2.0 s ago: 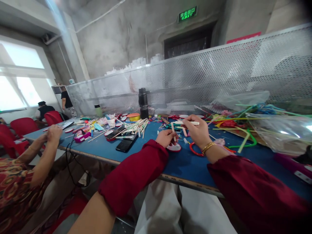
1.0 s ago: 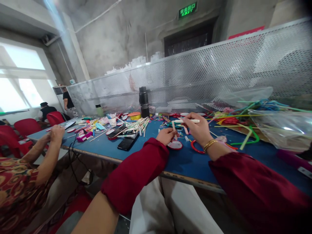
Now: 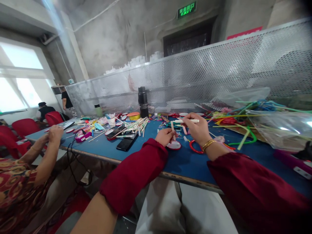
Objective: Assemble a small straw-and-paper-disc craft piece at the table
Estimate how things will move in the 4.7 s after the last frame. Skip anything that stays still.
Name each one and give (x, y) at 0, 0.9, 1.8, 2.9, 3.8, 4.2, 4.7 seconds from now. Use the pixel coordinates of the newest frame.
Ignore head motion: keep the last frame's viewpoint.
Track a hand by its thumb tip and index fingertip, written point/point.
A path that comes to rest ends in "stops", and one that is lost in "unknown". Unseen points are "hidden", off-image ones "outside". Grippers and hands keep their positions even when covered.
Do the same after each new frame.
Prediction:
cream marker pen: (187, 121) (186, 121) (186, 121) (194, 116) (192, 117) stops
flat wooden craft stick: (173, 130) (172, 130) (172, 130) (179, 123) stops
left hand: (175, 131)/(176, 137) (174, 131)/(175, 136) (175, 131)/(176, 136) (182, 126)/(186, 127) stops
right hand: (183, 120)/(184, 123) (183, 119)/(183, 123) (182, 120)/(183, 123) (190, 114)/(191, 117) stops

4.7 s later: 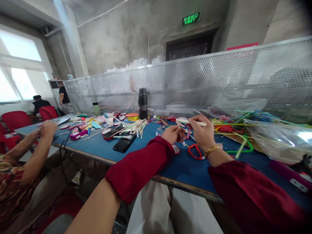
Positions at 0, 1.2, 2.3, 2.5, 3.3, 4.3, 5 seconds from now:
cream marker pen: (192, 122) (192, 125) (188, 131) (188, 131) (205, 152) (198, 151) (199, 152)
flat wooden craft stick: (179, 128) (178, 131) (173, 148) (175, 149) (178, 154) stops
left hand: (181, 128)/(185, 132) (180, 132)/(183, 138) (179, 142)/(176, 153) (182, 145)/(178, 156) (184, 149)/(183, 161) (183, 152)/(183, 160) (184, 153)/(183, 162)
right hand: (189, 119)/(190, 123) (190, 123)/(189, 126) (183, 126)/(183, 132) (183, 129)/(182, 133) (197, 151)/(198, 148) (192, 151)/(191, 149) (193, 150)/(194, 149)

